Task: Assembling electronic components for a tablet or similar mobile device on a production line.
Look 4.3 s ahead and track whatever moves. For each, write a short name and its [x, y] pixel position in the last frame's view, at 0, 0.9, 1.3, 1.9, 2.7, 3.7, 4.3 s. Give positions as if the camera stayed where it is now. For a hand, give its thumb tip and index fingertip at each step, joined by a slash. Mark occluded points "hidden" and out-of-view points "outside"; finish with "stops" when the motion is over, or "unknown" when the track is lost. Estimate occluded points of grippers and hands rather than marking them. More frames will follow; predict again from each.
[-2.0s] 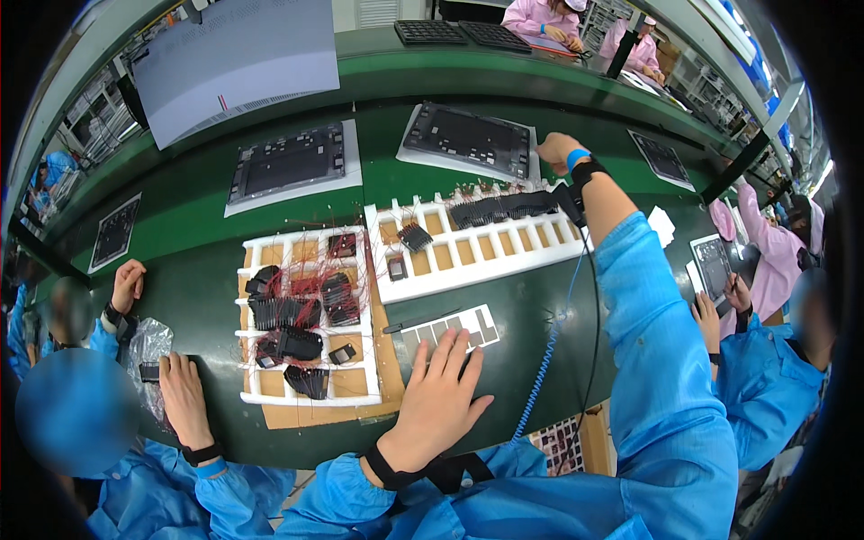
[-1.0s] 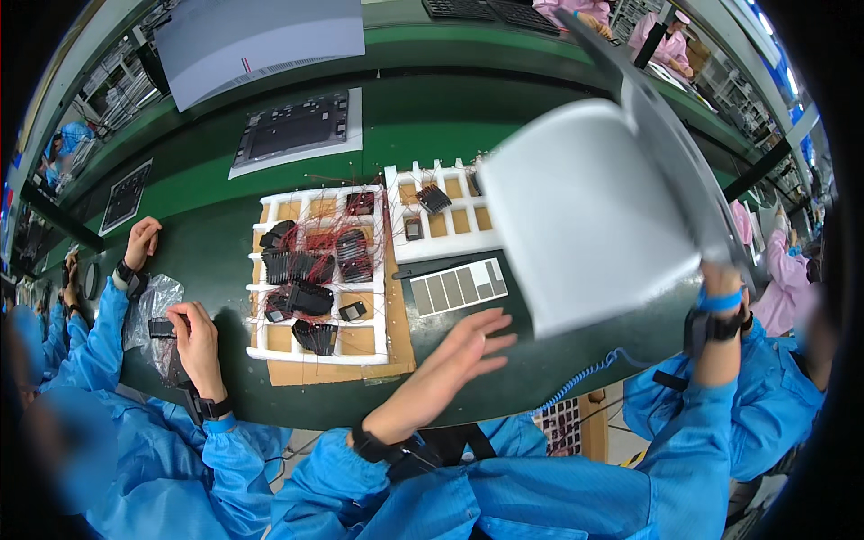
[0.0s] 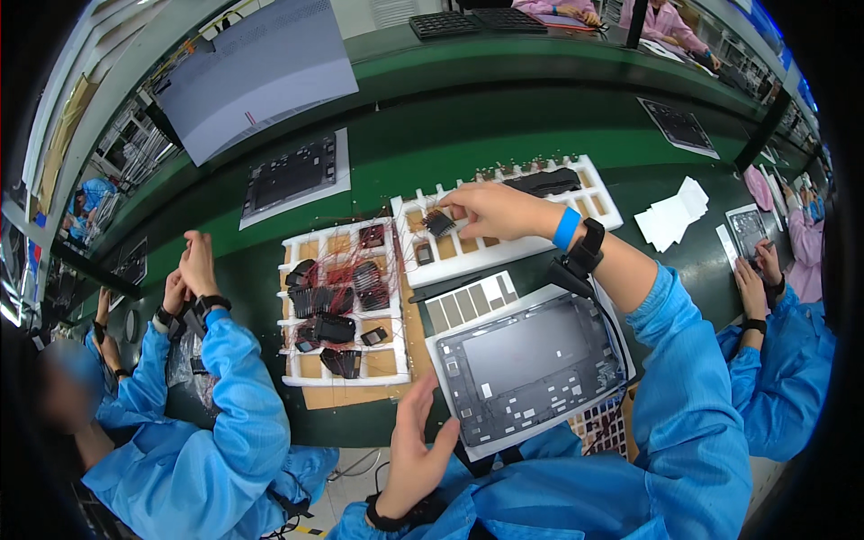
small black speaker module with wires: [439, 220] [450, 212] [512, 352] [550, 391] [592, 305] [592, 305] [603, 303]
left hand: [454, 422]/[428, 377] [473, 414]/[467, 380] [504, 382]/[498, 355] [539, 389]/[538, 387] [518, 407]/[521, 373] [511, 408]/[517, 373] [516, 398]/[517, 376]
right hand: [464, 230]/[447, 209] [448, 220]/[462, 210] [517, 353]/[501, 336] [559, 393]/[563, 386] [596, 310]/[606, 310] [588, 316]/[594, 299] [609, 310]/[605, 293]

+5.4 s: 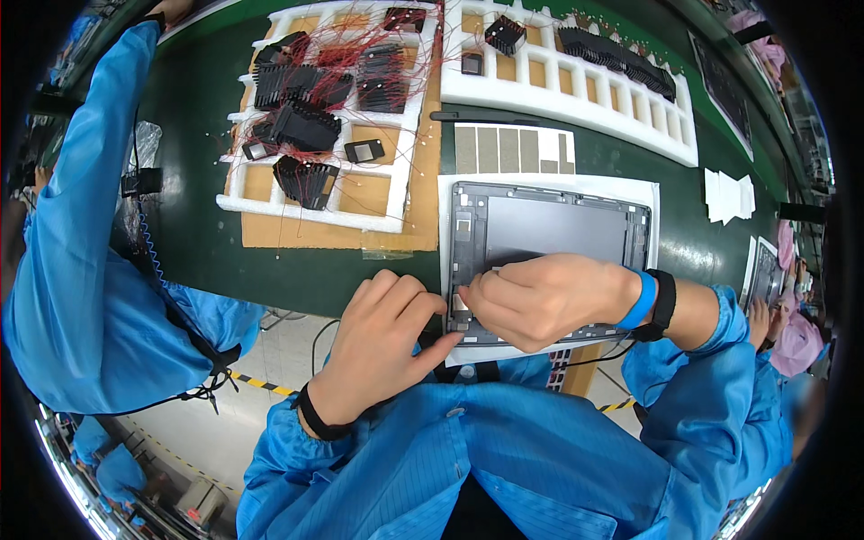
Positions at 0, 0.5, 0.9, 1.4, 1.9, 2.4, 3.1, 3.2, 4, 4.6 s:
small black speaker module with wires: [365, 151] [365, 151] [365, 151] [365, 151] [365, 151] [365, 151] [353, 151] [353, 148] [484, 314] [458, 229]
left hand: [452, 335]/[437, 312] [454, 320]/[431, 309] [453, 314]/[427, 314] [449, 308]/[425, 313] [453, 305]/[428, 307] [448, 306]/[429, 306] [348, 156]/[337, 144] [346, 157]/[337, 146] [477, 302]/[489, 293] [445, 300]/[439, 263]
right hand: [499, 300]/[486, 286] [497, 301]/[472, 283] [496, 302]/[478, 285] [496, 301]/[468, 286] [490, 299]/[469, 280] [483, 305]/[464, 291] [515, 303]/[496, 285] [517, 302]/[498, 284] [526, 324]/[503, 313] [504, 238]/[510, 233]

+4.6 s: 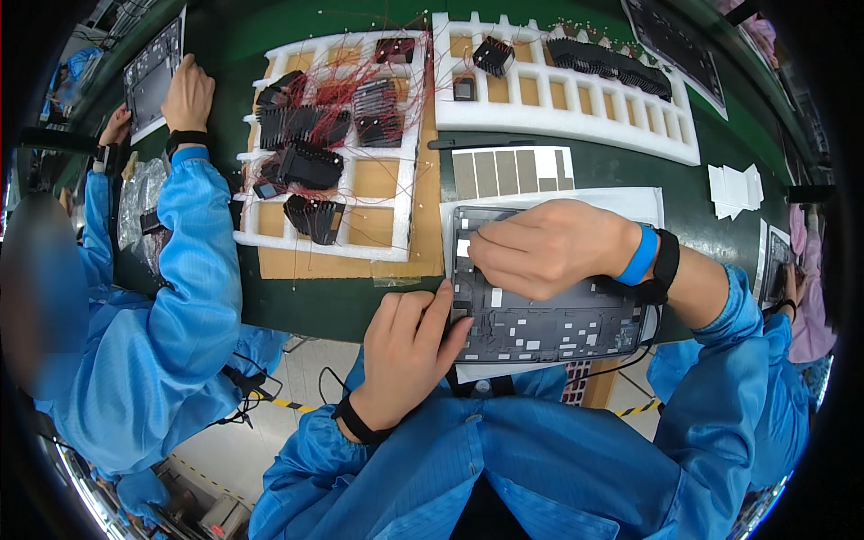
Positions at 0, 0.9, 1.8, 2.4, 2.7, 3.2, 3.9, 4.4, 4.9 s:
dark tablet housing on white foam sheet: [551, 286] [551, 286] [544, 283] [543, 293] [549, 283] [557, 159] outside outside outside
small black speaker module with wires: [462, 310] [462, 310] [462, 310] [456, 332] [432, 313] hidden hidden hidden hidden
small black speaker module with wires: [464, 251] [462, 254] [454, 248] [446, 257] [420, 217] [368, 42] hidden hidden hidden
left hand: [456, 321]/[447, 286] [454, 322]/[449, 286] [421, 377]/[422, 379] [445, 371]/[465, 373] [424, 363]/[439, 311] [346, 102]/[373, 115] outside outside/[252, 6] outside
right hand: [507, 258]/[513, 253] [510, 260]/[493, 239] [596, 212]/[603, 190] [590, 218]/[601, 206] [602, 202]/[610, 189] [687, 86]/[667, 92] [442, 347]/[452, 335] [457, 337]/[448, 322] [450, 334]/[450, 322]

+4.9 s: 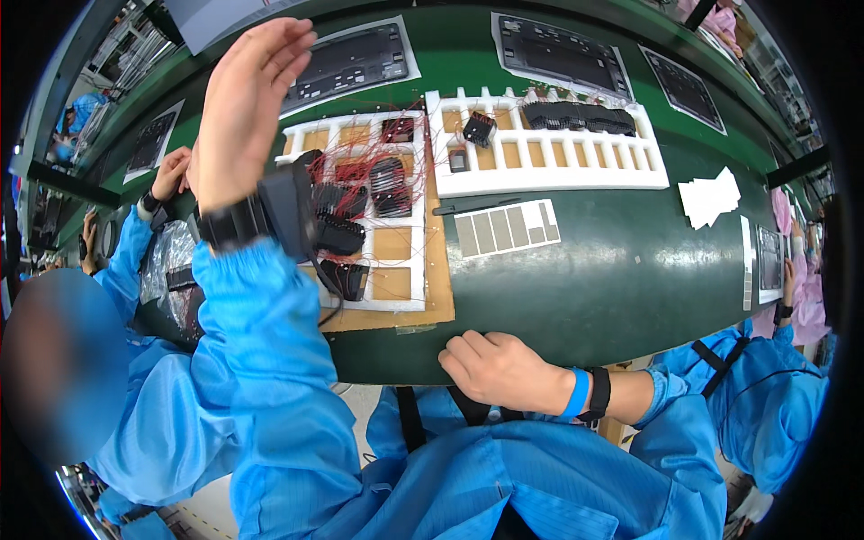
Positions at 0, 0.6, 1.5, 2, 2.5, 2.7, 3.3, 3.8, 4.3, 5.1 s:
left hand: [267, 28]/[292, 20] [367, 351]/[369, 350] [440, 367]/[437, 358] [434, 270]/[436, 259] [439, 246]/[436, 237] [448, 223]/[445, 213] [641, 1]/outside unknown
right hand: [466, 371]/[465, 361] [446, 250]/[460, 241] [479, 255]/[482, 251] [523, 242]/[526, 238] [556, 230]/[557, 226] [552, 234]/[552, 231] [634, 219]/[651, 197] [688, 274]/[692, 267] [707, 283]/[705, 277] [614, 245]/[613, 240]

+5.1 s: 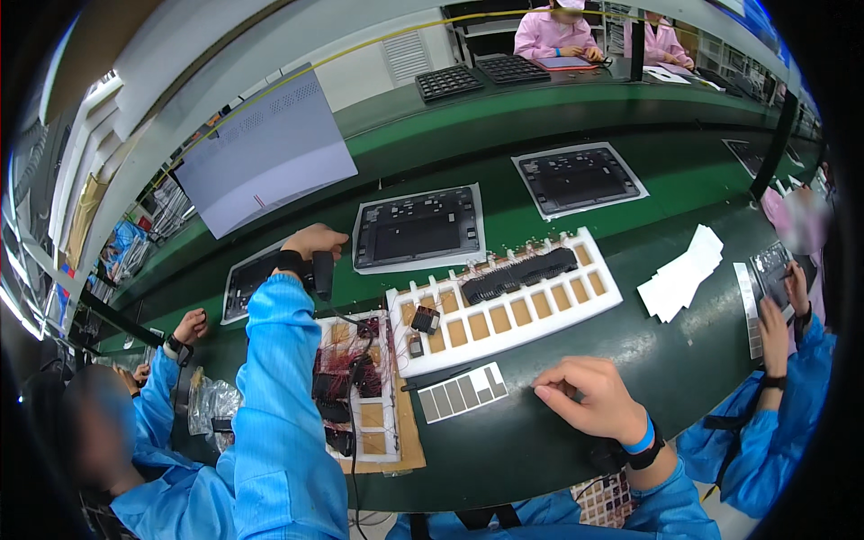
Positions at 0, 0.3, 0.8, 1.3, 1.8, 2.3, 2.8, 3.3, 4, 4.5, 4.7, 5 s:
dark tablet housing on white foam sheet: [419, 227] [416, 232] [396, 193] [482, 378] [584, 452] [564, 438] stops
small black speaker module with wires: hidden hidden hidden hidden hidden hidden hidden hidden [438, 306] [504, 282] [599, 344] [610, 375]
white sheet of gray adhesive pads: [462, 393] [462, 393] [462, 393] [462, 393] [462, 393] [455, 389] [451, 396] [449, 395] [444, 407] stops
left hand: [347, 238]/[340, 245] [359, 248]/[346, 252] [319, 187]/[316, 192] [348, 452]/[346, 450] [469, 445]/[464, 420] [466, 440]/[461, 407] [423, 451]/[432, 421] [420, 446]/[418, 419] [429, 352]/[429, 312] [437, 361]/[424, 320] [490, 453]/[501, 426] [514, 455]/[527, 428]
right hand: [541, 391]/[541, 386] [535, 387]/[535, 381] [523, 400]/[519, 393] [494, 438]/[482, 418] [621, 418]/[614, 394] [601, 407]/[612, 376] [526, 406]/[517, 379] [483, 347]/[469, 338] [444, 319]/[440, 299] [501, 286]/[511, 275] [600, 344]/[601, 348] [611, 371]/[612, 379]

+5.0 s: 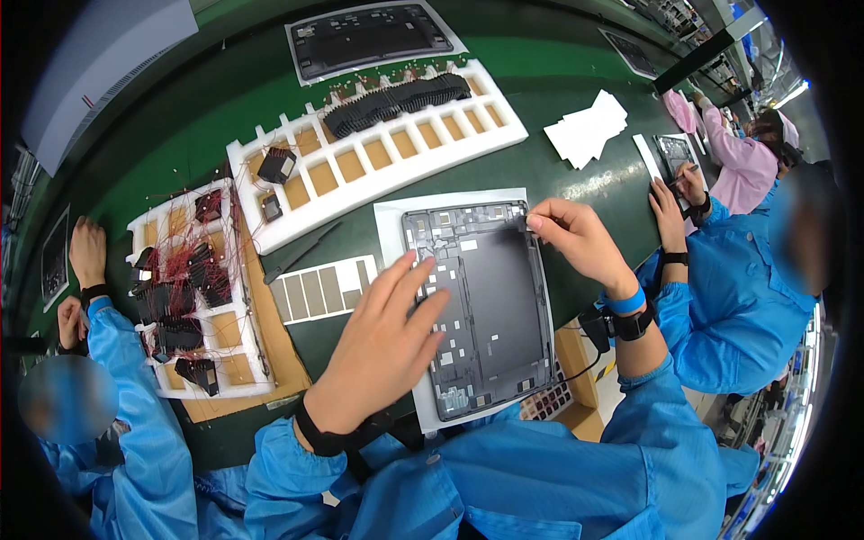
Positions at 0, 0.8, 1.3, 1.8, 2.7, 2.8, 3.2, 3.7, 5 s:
small black speaker module with wires: [527, 223] [462, 194] [500, 151] [446, 217] [440, 215] [441, 215] [435, 219] [441, 217] [453, 219]
right hand: [529, 217]/[528, 228] [477, 200]/[483, 192] [527, 148]/[515, 166] [468, 221]/[476, 216] [460, 220]/[465, 214] [459, 222]/[466, 215] [448, 221]/[461, 197] [453, 214]/[465, 199] [487, 224]/[488, 210]

